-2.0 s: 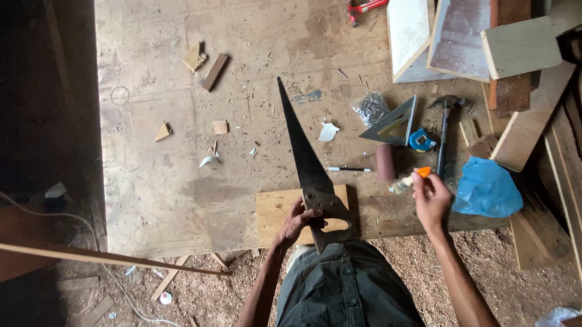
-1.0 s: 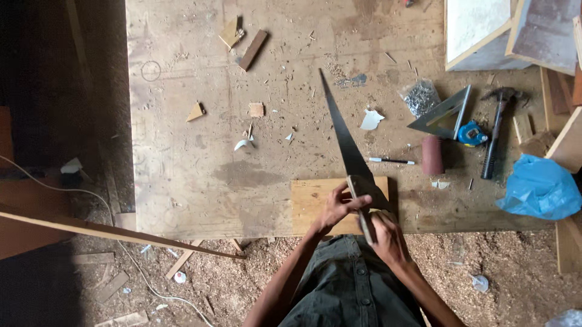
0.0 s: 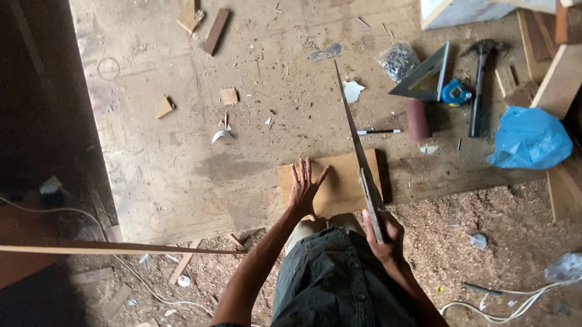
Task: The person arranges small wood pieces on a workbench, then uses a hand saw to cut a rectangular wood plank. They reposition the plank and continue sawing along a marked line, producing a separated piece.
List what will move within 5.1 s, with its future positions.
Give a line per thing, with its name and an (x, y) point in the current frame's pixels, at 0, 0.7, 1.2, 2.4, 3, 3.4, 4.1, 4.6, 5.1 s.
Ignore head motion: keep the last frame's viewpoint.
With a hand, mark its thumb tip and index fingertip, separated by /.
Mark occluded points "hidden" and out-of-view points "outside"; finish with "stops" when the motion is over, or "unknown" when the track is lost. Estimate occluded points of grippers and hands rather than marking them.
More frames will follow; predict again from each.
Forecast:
hand saw: (362, 163) (408, 201) (394, 212) (368, 240) (357, 229) (355, 227) (358, 226) (373, 266) (354, 232)
rectangular wood plank: (329, 183) (359, 199) (351, 205) (346, 206) (352, 217) (355, 216) (355, 215) (357, 214) (361, 209)
left hand: (313, 216)/(327, 162) (297, 208)/(341, 171) (289, 208)/(339, 185) (319, 173)/(343, 192) (291, 191)/(346, 186) (293, 191)/(349, 185) (294, 191)/(349, 184) (297, 188)/(352, 182) (316, 174)/(324, 133)
right hand: (367, 211)/(368, 214) (393, 246)/(392, 250) (377, 261)/(375, 266) (341, 270)/(326, 272) (334, 254)/(318, 252) (327, 243)/(324, 239) (336, 245)/(313, 249) (351, 274)/(344, 268) (341, 231)/(331, 240)

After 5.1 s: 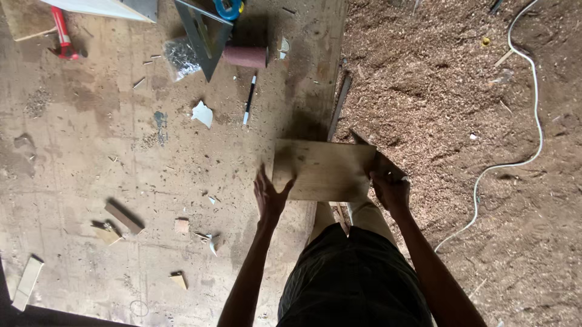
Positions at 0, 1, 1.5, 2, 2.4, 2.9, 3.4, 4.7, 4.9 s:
hand saw: (380, 162) (381, 170) (389, 169) (391, 166) (388, 166) (390, 158) (392, 158) (394, 166) (394, 167)
rectangular wood plank: (323, 171) (315, 183) (341, 180) (327, 176) (323, 182) (324, 179) (323, 177) (328, 179) (328, 178)
left hand: (299, 185)/(264, 165) (273, 198)/(273, 193) (321, 203)/(310, 200) (289, 192)/(287, 188) (278, 194)/(274, 196) (277, 191)/(276, 185) (279, 193)/(276, 195) (285, 192)/(285, 188) (287, 191)/(286, 190)
right hand: (373, 176)/(381, 188) (370, 182)/(374, 186) (375, 177)/(374, 169) (380, 181)/(381, 179) (378, 185)/(380, 180) (382, 181)/(381, 172) (379, 180)/(380, 177) (381, 184)/(382, 181) (382, 184)/(383, 183)

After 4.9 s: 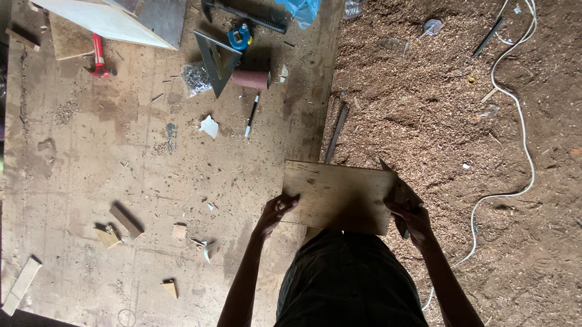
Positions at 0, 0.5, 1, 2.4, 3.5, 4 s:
hand saw: (404, 192) (404, 190) (376, 195) (368, 219) (384, 218) (357, 201)
rectangular wood plank: (337, 196) (337, 195) (315, 197) (305, 209) stops
left hand: (296, 204)/(295, 203) (295, 203)/(294, 202) (277, 205)/(259, 206) (311, 222)/(314, 182) (317, 221)/(315, 187) (317, 224)/(318, 186)
right hand: (390, 208)/(392, 207) (391, 208)/(392, 205) (363, 211)/(365, 214) (352, 231)/(359, 230) (367, 226)/(369, 231) (363, 229)/(358, 234)

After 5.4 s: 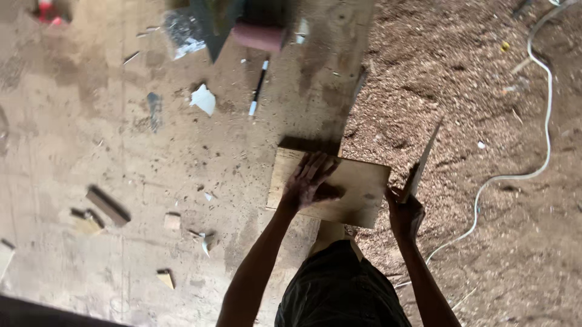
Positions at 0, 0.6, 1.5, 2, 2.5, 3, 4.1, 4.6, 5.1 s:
hand saw: (416, 173) (378, 141) (310, 145) (317, 224) (329, 275) (297, 301) (257, 325) (249, 311) (255, 297)
rectangular wood plank: (327, 187) (340, 168) (338, 196) (344, 283) (343, 302) (295, 310) (247, 325) (240, 309) (244, 294)
long wooden strip: hidden hidden outside outside outside outside (238, 298) outside (421, 323)
left hand: (340, 200)/(338, 161) (302, 172)/(276, 165) (308, 228)/(326, 226) (342, 320)/(355, 309) (339, 318)/(350, 318) (307, 314)/(319, 324) outside (248, 324)/outside (251, 314)/(243, 317)
right hand: (389, 192)/(393, 197) (379, 178)/(383, 160) (342, 178)/(327, 158) (327, 241)/(339, 224) (343, 287)/(343, 275) (297, 314)/(314, 309) (275, 269)/(282, 249) (328, 290)/(346, 293) (413, 266)/(459, 282)

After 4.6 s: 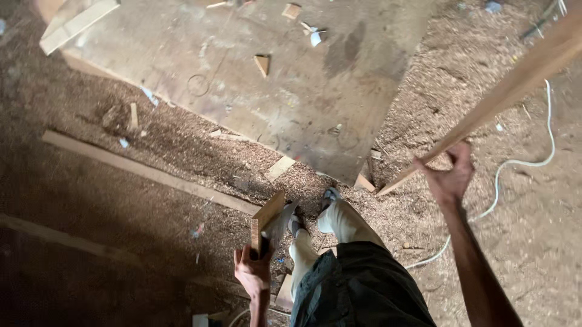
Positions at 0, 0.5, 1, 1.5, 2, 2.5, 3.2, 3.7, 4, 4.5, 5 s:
hand saw: (277, 227) (285, 217) (293, 226) (296, 211) (306, 216) (312, 202) (304, 172) (409, 111) (408, 129) (442, 182) (420, 211)
rectangular wood plank: (267, 221) (274, 208) (277, 220) (278, 205) (287, 212) (294, 198) (273, 173) (380, 105) (389, 120) (363, 134) (386, 119)
long wooden strip: (482, 114) (553, 115) (575, 66) outside outside (484, 23) stops
left hand: (272, 244)/(258, 255) (274, 239)/(261, 243) (282, 231)/(271, 242) (291, 223)/(282, 238) (299, 230)/(293, 250) (306, 227)/(295, 239) (286, 207)/(267, 207) (364, 130)/(346, 133) (358, 129)/(349, 138) (325, 106)/(330, 111) (347, 144)/(366, 97)
right hand: (415, 154)/(445, 139) (510, 120)/(566, 115) (513, 88)/(554, 79) outside outside (385, 160)/(379, 159) (376, 197)/(368, 196) (384, 129)/(383, 121) (368, 124)/(371, 131) (460, 204)/(454, 204) (426, 219)/(414, 227)

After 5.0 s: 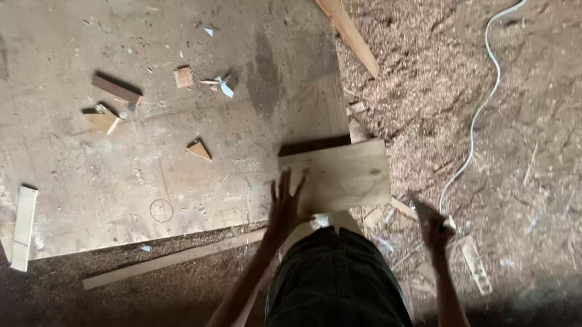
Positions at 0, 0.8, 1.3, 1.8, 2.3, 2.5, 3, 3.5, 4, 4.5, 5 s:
hand saw: (427, 216) (410, 237) (407, 172) (405, 166) (427, 153) (420, 152) (420, 113) (404, 146) (417, 181) (396, 165) (394, 159)
rectangular wood plank: (335, 178) (340, 181) (336, 178) (343, 187) (356, 208) (349, 204) (334, 139) (326, 163) (329, 175) (334, 174) (334, 174)
left hand: (317, 222)/(303, 175) (324, 220)/(317, 179) (309, 205)/(294, 174) (307, 199)/(279, 186) (257, 220)/(254, 194) (268, 211)/(274, 206) (272, 186)/(268, 162) (287, 192)/(281, 170) (275, 200)/(268, 186) (312, 197)/(301, 163) (312, 201)/(302, 167)
right hand: (437, 223)/(431, 235) (416, 229)/(413, 236) (387, 186)/(397, 181) (389, 186)/(393, 182) (449, 225)/(449, 215) (424, 211)/(433, 209) (431, 135)/(419, 135) (402, 175)/(403, 162) (405, 197)/(408, 203) (383, 179)/(388, 177) (385, 176)/(387, 178)

